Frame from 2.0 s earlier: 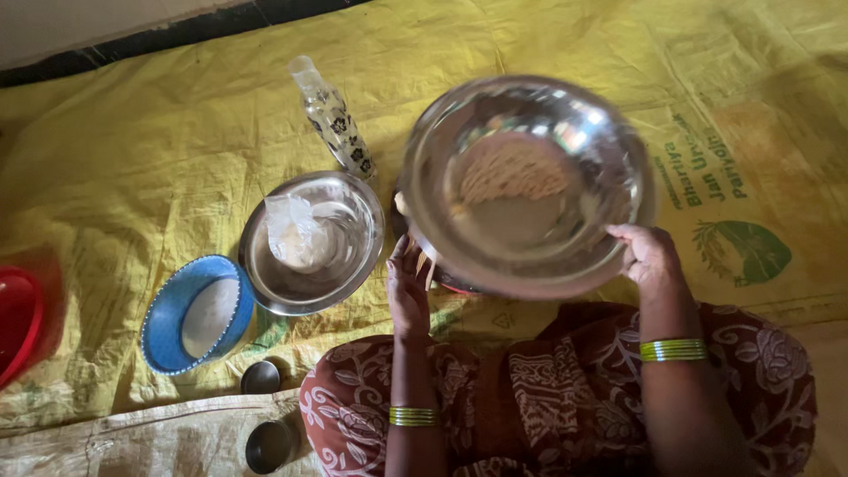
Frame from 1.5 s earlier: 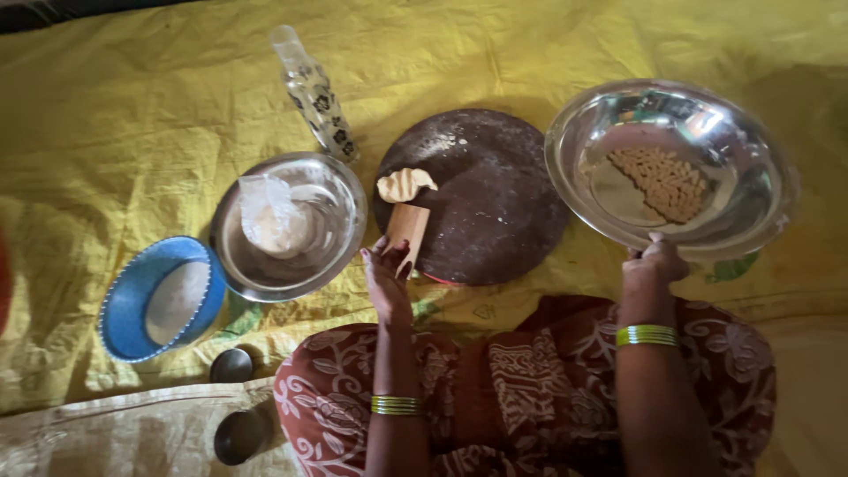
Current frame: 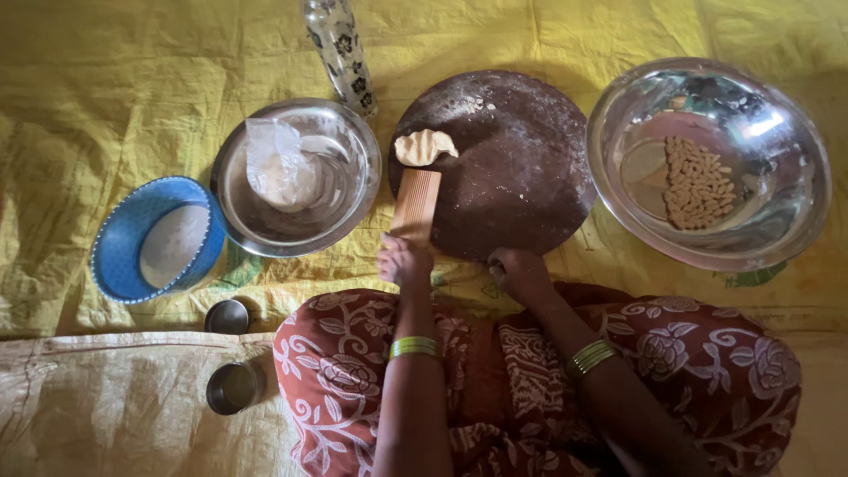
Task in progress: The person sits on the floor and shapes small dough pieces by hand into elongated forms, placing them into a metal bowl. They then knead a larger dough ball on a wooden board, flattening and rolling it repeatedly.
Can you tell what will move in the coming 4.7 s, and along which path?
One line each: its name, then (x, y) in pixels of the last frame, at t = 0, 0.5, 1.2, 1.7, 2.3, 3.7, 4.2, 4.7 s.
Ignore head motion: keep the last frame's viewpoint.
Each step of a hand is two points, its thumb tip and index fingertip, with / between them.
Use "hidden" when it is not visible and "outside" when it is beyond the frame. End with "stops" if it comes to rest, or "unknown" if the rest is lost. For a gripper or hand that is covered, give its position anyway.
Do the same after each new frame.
ridged wooden paddle: (416, 209) (391, 222) stops
lump of dough: (424, 147) (424, 147) (418, 127) (428, 106) (513, 206) (525, 180) (487, 164) (466, 148)
left hand: (422, 247)/(379, 236) (430, 264)/(412, 257) (446, 159)/(430, 135) (430, 134)/(419, 124) (473, 199)/(464, 173) (526, 253)/(507, 203) (459, 255)/(449, 231) (474, 279)/(461, 249)
right hand: (492, 268)/(491, 261) (492, 262)/(493, 254) (516, 270)/(498, 244) (513, 274)/(494, 246) (537, 229)/(524, 222) (594, 214)/(590, 212) (494, 217)/(495, 190) (442, 175)/(463, 175)

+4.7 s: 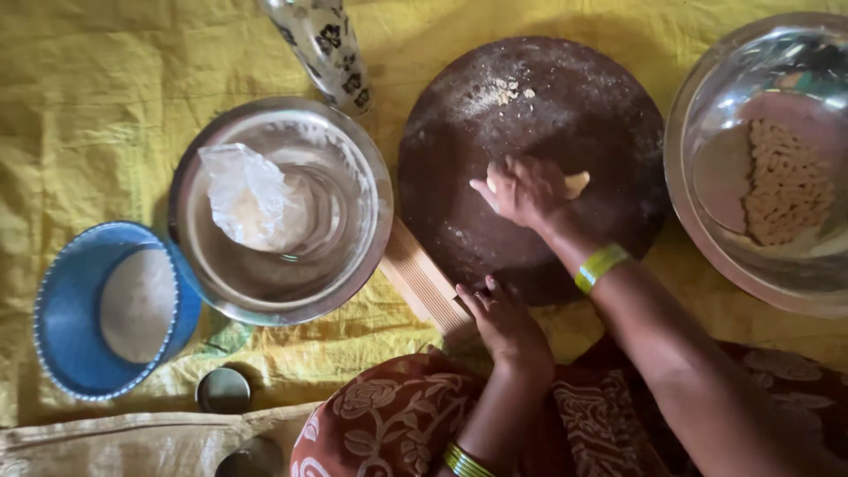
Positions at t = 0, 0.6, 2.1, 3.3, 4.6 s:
lump of dough: (533, 184) (553, 209) (520, 221) (506, 185) (493, 181)
left hand: (530, 322)/(508, 279) (548, 333)/(525, 287) (545, 325)/(534, 268) (548, 308)/(534, 276) (553, 305)/(533, 270)
right hand: (479, 182)/(505, 179) (502, 258)/(509, 214) (501, 173)/(514, 174) (507, 169)/(504, 158) (481, 161)/(487, 146)

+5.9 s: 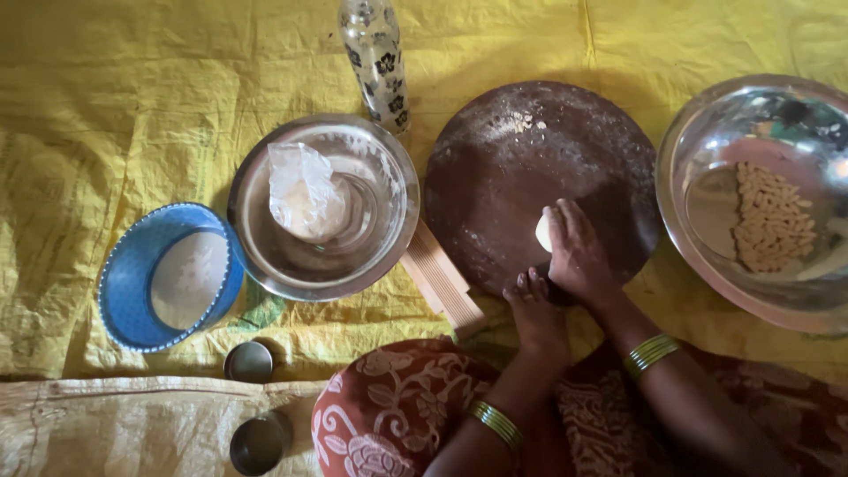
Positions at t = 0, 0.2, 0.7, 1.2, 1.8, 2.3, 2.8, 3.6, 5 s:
lump of dough: (550, 232) (536, 224) (551, 210) (574, 261) (525, 224) (519, 226) (573, 253) (525, 209) (586, 254)
left hand: (556, 320)/(544, 284) (556, 329)/(543, 298) (556, 346)/(542, 316) (559, 327)/(547, 289) (554, 348)/(541, 320) (561, 337)/(546, 298) (557, 331)/(547, 291) (560, 339)/(543, 314) (572, 323)/(558, 295)
right hand: (556, 244)/(552, 207) (547, 229)/(538, 217) (554, 212)/(552, 194) (590, 265)/(602, 251) (503, 203)/(524, 207) (511, 219)/(522, 217) (591, 259)/(596, 259) (498, 184)/(523, 196) (587, 265)/(602, 263)

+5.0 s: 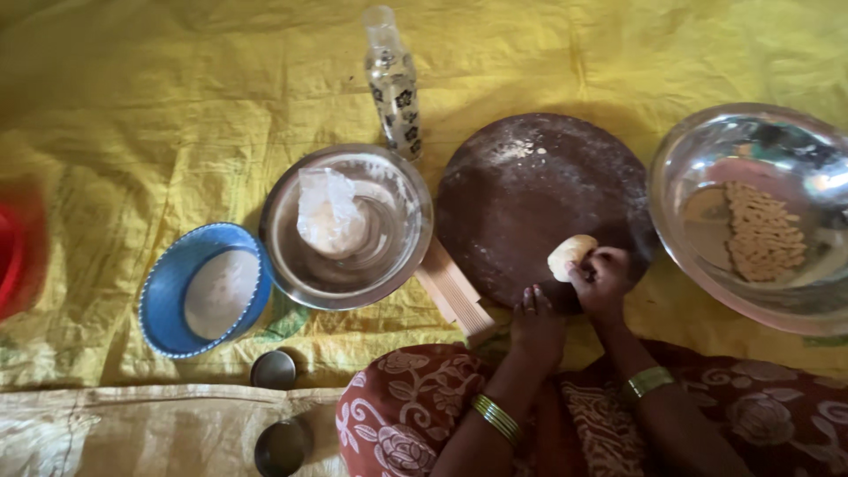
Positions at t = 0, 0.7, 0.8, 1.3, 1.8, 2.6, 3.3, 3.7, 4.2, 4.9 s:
lump of dough: (571, 257) (512, 220) (511, 213) (517, 230) (539, 251) (499, 207) (532, 273) (547, 314) (555, 276) (539, 253)
left hand: (563, 323)/(549, 298) (555, 350)/(539, 319) (552, 354)/(535, 322) (550, 354)/(540, 323) (550, 339)/(536, 303) (549, 371)/(536, 328) (558, 356)/(540, 329) (529, 374)/(527, 347) (527, 354)/(516, 335) (530, 358)/(518, 338)
right hand: (572, 267)/(586, 265) (490, 211)/(510, 208) (487, 197)/(508, 197) (502, 240)/(517, 213) (552, 243)/(551, 248) (476, 209)/(496, 207) (510, 282)/(530, 277) (522, 325)/(542, 316) (546, 293)/(560, 282) (490, 247)/(514, 240)

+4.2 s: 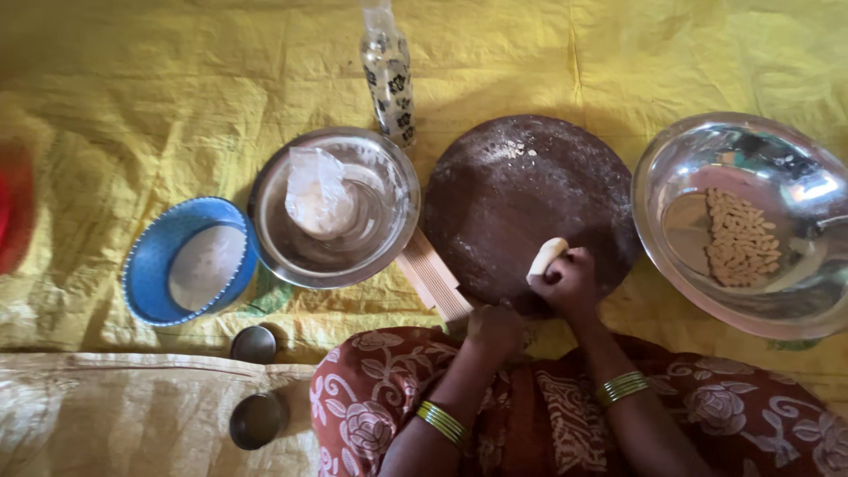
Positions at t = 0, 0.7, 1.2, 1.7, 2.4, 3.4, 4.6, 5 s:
lump of dough: (547, 258) (533, 236) (524, 221) (556, 261) hidden (542, 244) (533, 235) (523, 204)
left hand: (516, 332)/(508, 315) (518, 335)/(509, 318) (518, 343)/(508, 321) (525, 335)/(516, 315) (520, 330)/(510, 307) (528, 328)/(517, 313) (531, 325)/(521, 301) (528, 332)/(518, 318)
right hand: (538, 274)/(552, 265) (487, 229)/(511, 224) (514, 200)/(527, 203) (543, 260)/(551, 256) (502, 257)/(519, 237) (546, 236)/(552, 237) (536, 238)/(545, 223) (499, 209)/(517, 205)

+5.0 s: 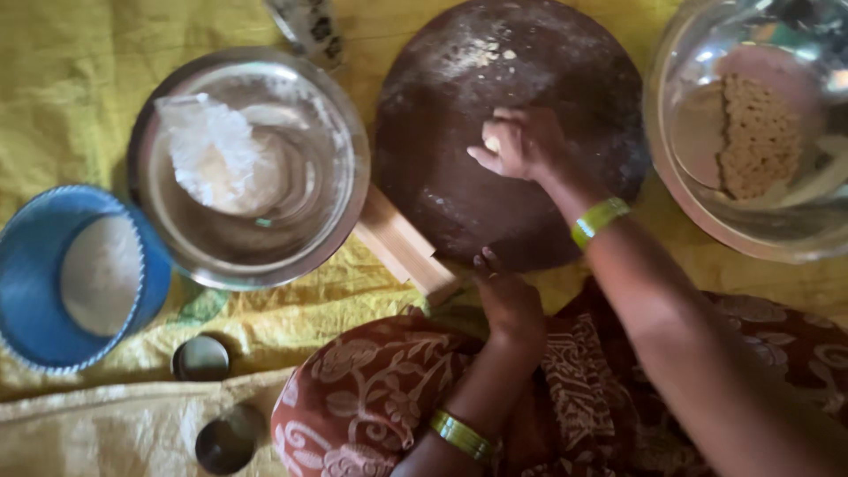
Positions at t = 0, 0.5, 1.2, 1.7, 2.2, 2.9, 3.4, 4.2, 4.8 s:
lump of dough: (501, 142) (501, 165) (511, 189) (487, 180) (484, 142) (533, 207) (519, 201) (497, 192) (520, 230)
left hand: (521, 304)/(506, 284) (524, 307)/(510, 284) (522, 315)/(508, 286) (540, 314)/(514, 271) (527, 335)/(507, 302) (518, 301)/(503, 278) (525, 309)/(505, 265) (528, 349)/(505, 304) (521, 312)/(507, 277)
right hand: (471, 153)/(493, 143) (473, 164)/(496, 155) (497, 232)/(508, 211) (454, 196)/(486, 161) (442, 145)/(471, 142) (537, 217)/(538, 223) (475, 222)/(500, 174) (473, 189)/(495, 181) (490, 262)/(518, 220)

